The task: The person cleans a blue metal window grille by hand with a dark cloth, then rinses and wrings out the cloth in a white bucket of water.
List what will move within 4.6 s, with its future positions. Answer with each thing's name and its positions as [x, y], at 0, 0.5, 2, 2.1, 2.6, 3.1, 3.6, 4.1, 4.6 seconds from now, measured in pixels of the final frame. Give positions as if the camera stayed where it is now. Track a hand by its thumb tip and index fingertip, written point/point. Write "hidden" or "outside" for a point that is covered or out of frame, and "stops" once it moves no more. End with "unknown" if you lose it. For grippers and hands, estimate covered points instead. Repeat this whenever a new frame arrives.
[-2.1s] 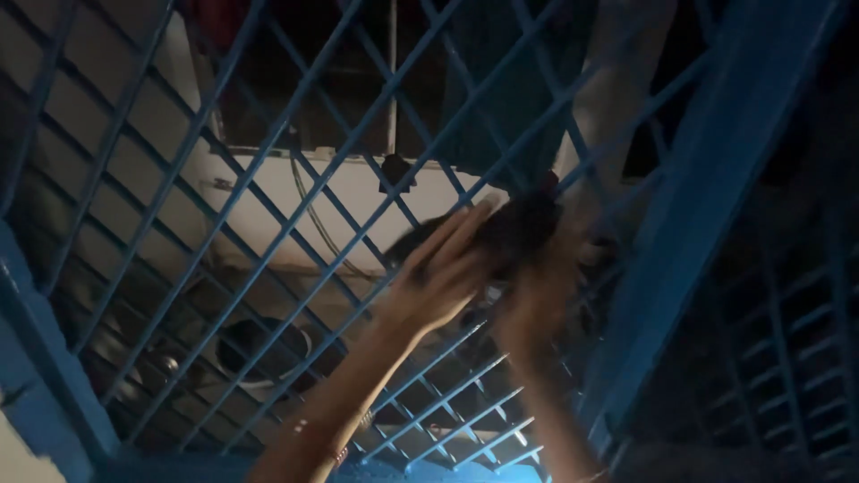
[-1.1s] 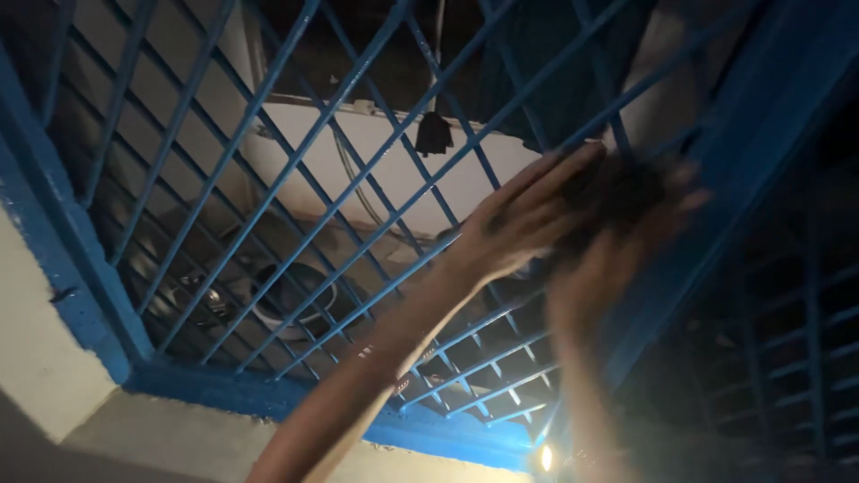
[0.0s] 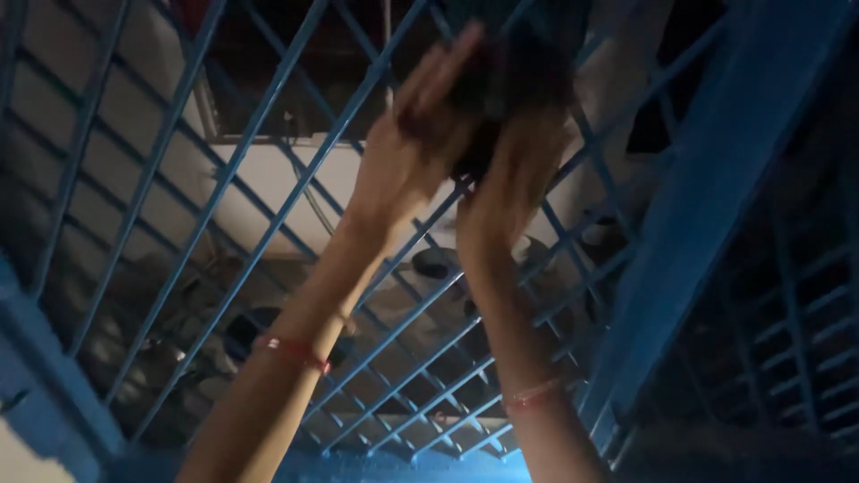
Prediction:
dark cleaning cloth: [507, 87] [346, 275] [313, 204] [357, 96] [191, 338] [113, 390] [75, 355] [201, 470] outside
left hand: [455, 121]/[475, 107] [338, 297]/[340, 283] [302, 220]/[300, 215] [339, 130]/[334, 98] [199, 365]/[196, 337] [116, 434]/[127, 404] [108, 383]/[113, 353] [230, 481]/[231, 471] outside
right hand: [478, 170]/[515, 122] [364, 307]/[364, 271] [377, 203]/[393, 176] [393, 141]/[401, 82] [236, 358]/[235, 316] [157, 389]/[138, 375] [129, 356]/[80, 334] [246, 481]/[237, 474] outside/[463, 481]

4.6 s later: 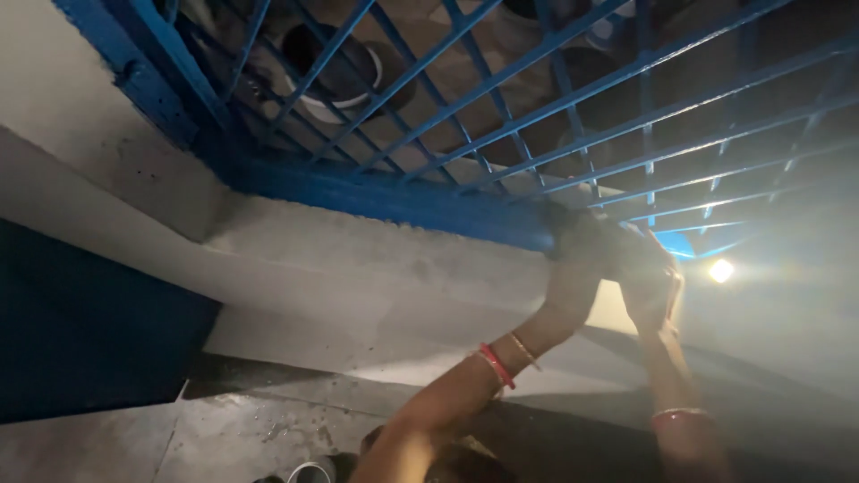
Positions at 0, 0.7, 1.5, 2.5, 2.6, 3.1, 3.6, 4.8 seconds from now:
dark cleaning cloth: [604, 244] [350, 190] [582, 250] [223, 425] outside outside outside outside
left hand: [589, 266]/[594, 254] [356, 214]/[362, 208] [556, 264]/[570, 233] outside/[161, 471] outside outside outside outside
right hand: [627, 266]/[615, 241] [374, 187]/[373, 186] [609, 248]/[610, 238] [270, 384]/[238, 356] [239, 453]/[188, 431] outside outside outside

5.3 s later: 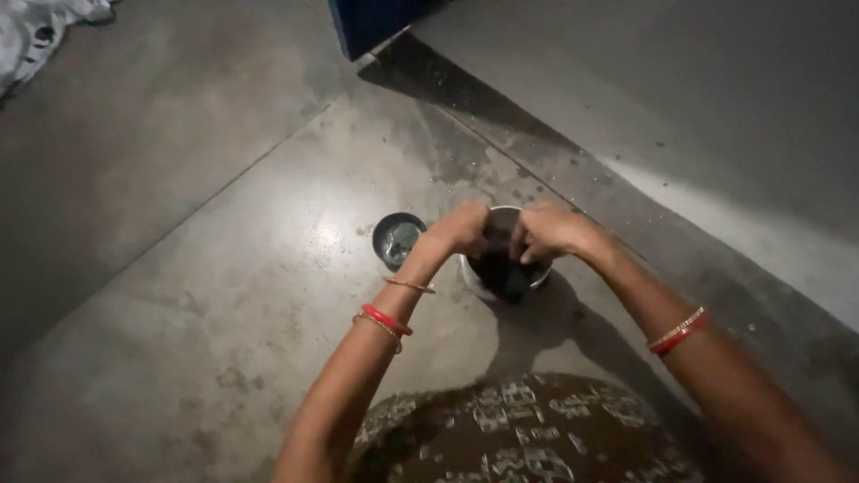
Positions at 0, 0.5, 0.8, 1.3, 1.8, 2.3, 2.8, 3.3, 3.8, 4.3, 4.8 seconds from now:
dark cleaning cloth: [502, 258] [503, 283] [498, 276] [500, 268] [488, 271] [499, 270] [499, 271] [499, 277] [501, 269] [497, 278] [497, 265]
left hand: [482, 243]/[483, 237] [491, 280]/[501, 267] [488, 283]/[497, 257] [488, 262]/[488, 252] [483, 259]/[487, 254] [488, 264]/[495, 243] [491, 258]/[491, 250] [488, 275]/[490, 272] [485, 275]/[494, 250] [486, 274]/[491, 260] [498, 281]/[501, 241]
right hand: [530, 263]/[514, 254] [504, 294]/[499, 288] [519, 260]/[509, 249] [525, 267]/[521, 262] [484, 287]/[487, 278] [506, 258]/[501, 253] [514, 265]/[519, 246] [492, 290]/[486, 278] [502, 263]/[500, 247] [486, 282]/[484, 273] [501, 270]/[501, 258]

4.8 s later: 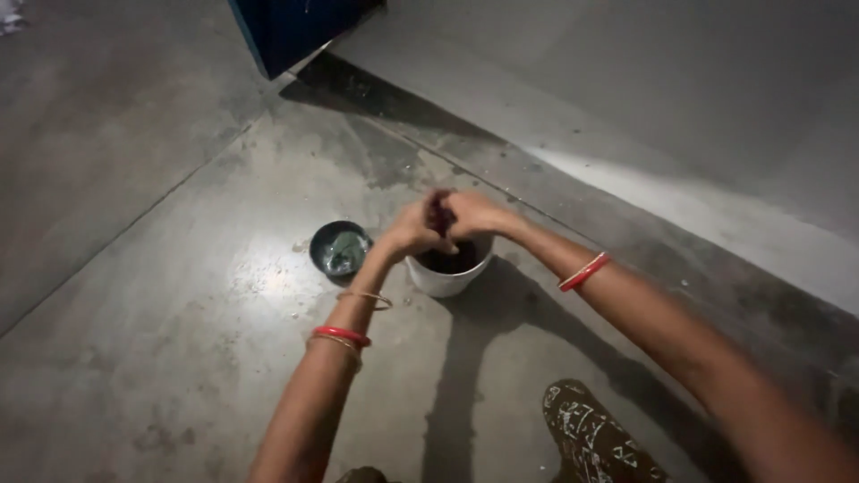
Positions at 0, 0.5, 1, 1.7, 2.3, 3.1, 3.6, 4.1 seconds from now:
dark cleaning cloth: [444, 231] [450, 204] [450, 211] [453, 241] [452, 250] [489, 162] [487, 164] [543, 135]
left hand: [451, 250]/[441, 191] [444, 182]/[465, 197] [468, 216]/[465, 209] [452, 246]/[446, 238] [450, 245]/[444, 242] [421, 224]/[420, 225] [403, 190]/[406, 196] [444, 195]/[448, 202]
right hand: [452, 237]/[448, 221] [472, 171]/[469, 164] [484, 205]/[460, 175] [462, 240]/[452, 220] [459, 248]/[455, 231] [480, 196]/[481, 183] [489, 151]/[475, 148] [521, 133]/[526, 142]

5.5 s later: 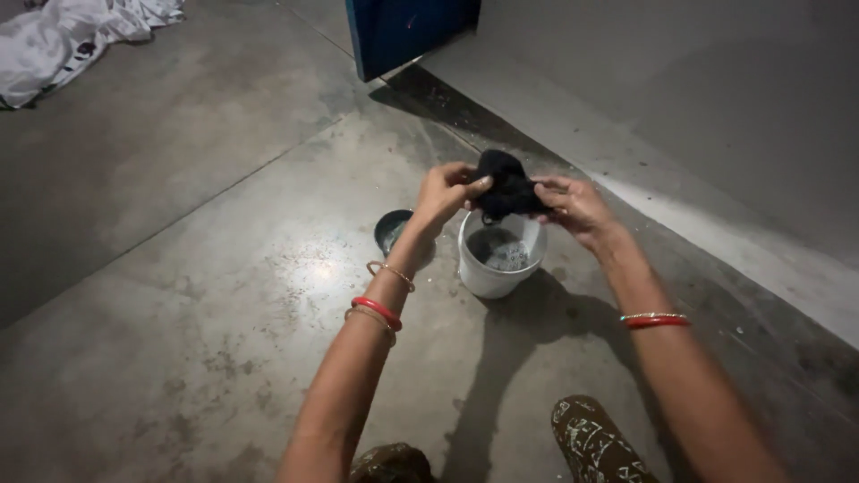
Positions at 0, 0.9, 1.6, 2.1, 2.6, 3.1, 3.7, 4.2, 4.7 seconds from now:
dark cleaning cloth: [506, 188] [504, 207] [488, 204] [474, 238] [470, 252] [485, 263] [475, 276] [477, 260] [464, 265]
left hand: [487, 181]/[481, 176] [522, 206]/[503, 175] [476, 198]/[474, 163] [493, 200]/[480, 182] [482, 184]/[485, 184] [480, 170]/[489, 181] [454, 159]/[451, 164] [511, 206]/[508, 210] [498, 208]/[498, 202]
right hand: [541, 191]/[534, 186] [566, 167]/[514, 187] [538, 150]/[528, 154] [577, 111]/[572, 128] [556, 150]/[552, 154] [525, 130]/[519, 147] [500, 139]/[492, 155] [605, 108]/[600, 115] [573, 182]/[596, 172]

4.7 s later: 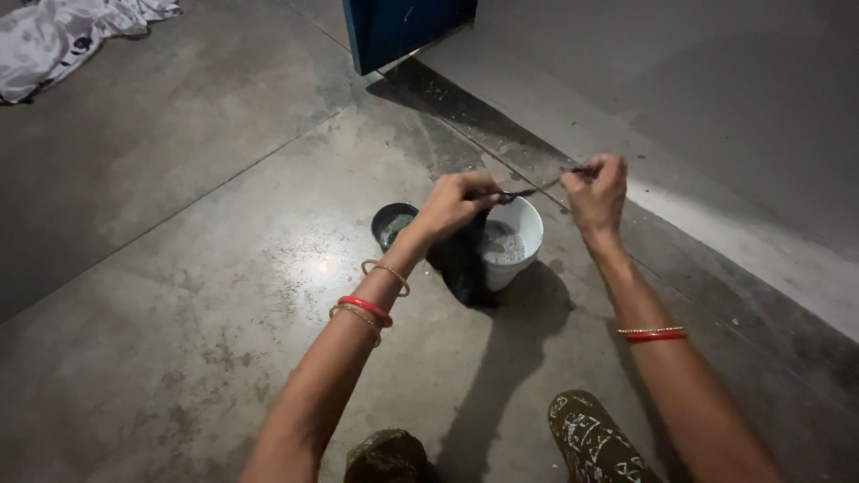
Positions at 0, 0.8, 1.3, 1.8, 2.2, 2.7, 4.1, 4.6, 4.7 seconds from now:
dark cleaning cloth: [462, 258] [476, 268] [449, 213] [448, 234] [461, 262] [434, 236] [490, 99] [495, 222] [491, 236]
left hand: [494, 200]/[495, 194] [478, 163]/[491, 175] [496, 138]/[489, 148] [482, 134]/[475, 171] [471, 153]/[483, 162] [469, 161]/[465, 162] [468, 30]/[471, 27] [486, 189]/[479, 182] [482, 216]/[476, 211]
right hand: [570, 174]/[593, 164] [508, 135]/[501, 166] [499, 138]/[481, 151] [546, 123]/[537, 144] [499, 160]/[492, 168] [478, 166]/[470, 184] [494, 156]/[481, 137] [525, 214]/[514, 198] [514, 244]/[504, 230]

